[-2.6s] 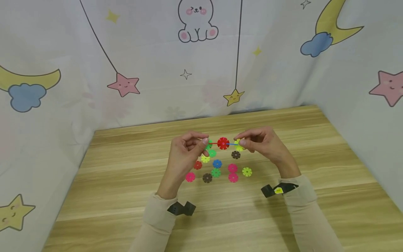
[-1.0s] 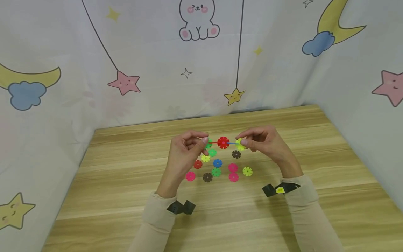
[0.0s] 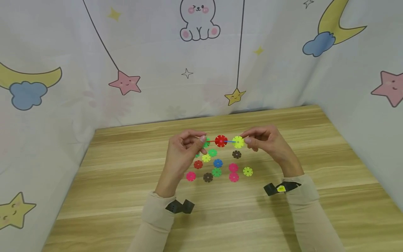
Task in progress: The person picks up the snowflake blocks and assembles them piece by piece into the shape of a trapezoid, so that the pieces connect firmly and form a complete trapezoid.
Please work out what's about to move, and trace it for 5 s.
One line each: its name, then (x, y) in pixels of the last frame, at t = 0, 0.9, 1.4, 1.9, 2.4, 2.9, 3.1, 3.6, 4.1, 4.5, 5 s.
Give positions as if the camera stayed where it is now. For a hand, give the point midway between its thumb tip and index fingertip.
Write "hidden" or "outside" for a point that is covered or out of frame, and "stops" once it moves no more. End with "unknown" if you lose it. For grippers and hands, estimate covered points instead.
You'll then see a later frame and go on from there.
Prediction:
brown snowflake block: (237, 155) (237, 155) (237, 155) (237, 155) (237, 155) (237, 155) (239, 154) (239, 151) (242, 142) (243, 138) (243, 137)
right hand: (240, 139) (240, 142) (239, 145) (236, 149) (234, 152) (232, 153) (233, 153) (234, 149) (237, 140) (240, 137) (240, 136)

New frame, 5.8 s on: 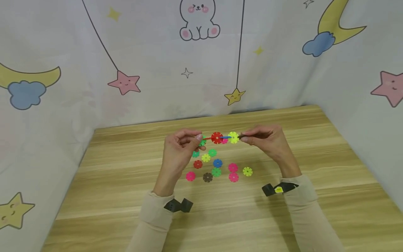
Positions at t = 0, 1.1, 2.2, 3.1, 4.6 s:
yellow snowflake block: (247, 172) (247, 172) (247, 172) (248, 174) (253, 154)
right hand: (239, 139) (244, 147) (242, 168) (239, 170) (248, 153)

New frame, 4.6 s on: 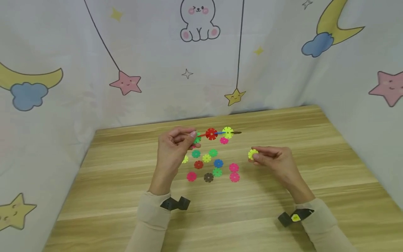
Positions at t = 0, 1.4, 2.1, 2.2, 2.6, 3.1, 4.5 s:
yellow snowflake block: (228, 132) (230, 135) (231, 136) (230, 137) (230, 136) (229, 139) (224, 140)
brown snowflake block: (236, 132) (238, 135) (239, 138) (238, 138) (238, 138) (237, 139) (232, 141)
yellow snowflake block: (253, 154) (248, 136) (246, 138) (246, 139) (246, 138) (246, 139) (241, 141)
left hand: (193, 133) (195, 134) (197, 134) (196, 134) (197, 135) (196, 134) (204, 128)
right hand: (248, 152) (244, 134) (243, 136) (242, 137) (242, 136) (242, 138) (237, 139)

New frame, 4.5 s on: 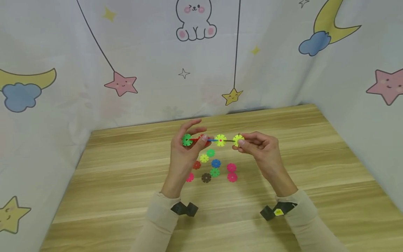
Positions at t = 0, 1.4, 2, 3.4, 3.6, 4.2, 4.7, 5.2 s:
chain of green, red and blue snowflake blocks: (203, 140) (197, 138) (198, 142) (187, 138) stops
yellow snowflake block: (221, 140) (215, 140) (217, 144) (206, 138) stops
brown snowflake block: (229, 141) (224, 142) (226, 144) (215, 138) stops
yellow snowflake block: (238, 141) (232, 143) (234, 143) (223, 138) stops
pink snowflake block: (232, 178) (232, 178) (232, 178) (232, 178) (232, 178) (232, 179) (235, 176) (236, 168)
left hand: (201, 129) (214, 133) (221, 138) (207, 131) stops
right hand: (234, 139) (230, 141) (230, 140) (228, 163) (229, 168) (225, 172) (227, 171) (231, 165)

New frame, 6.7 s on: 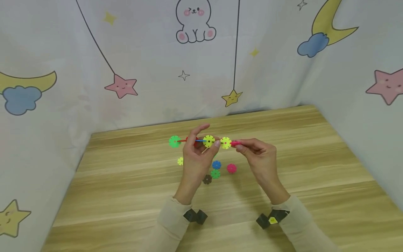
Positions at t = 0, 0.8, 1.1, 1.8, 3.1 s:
chain of green, red and blue snowflake blocks: (190, 140) (194, 143) (196, 144) (188, 140) (183, 139)
yellow snowflake block: (208, 141) (213, 144) (216, 146) (205, 140) (201, 139)
yellow snowflake block: (226, 143) (230, 146) (233, 147) (222, 141) (218, 140)
pink snowflake block: (236, 143) (239, 146) (241, 147) (230, 141) (227, 141)
left hand: (211, 134) (217, 138) (219, 139) (206, 132) (203, 131)
right hand: (232, 144) (236, 145) (237, 146) (229, 146) (225, 162)

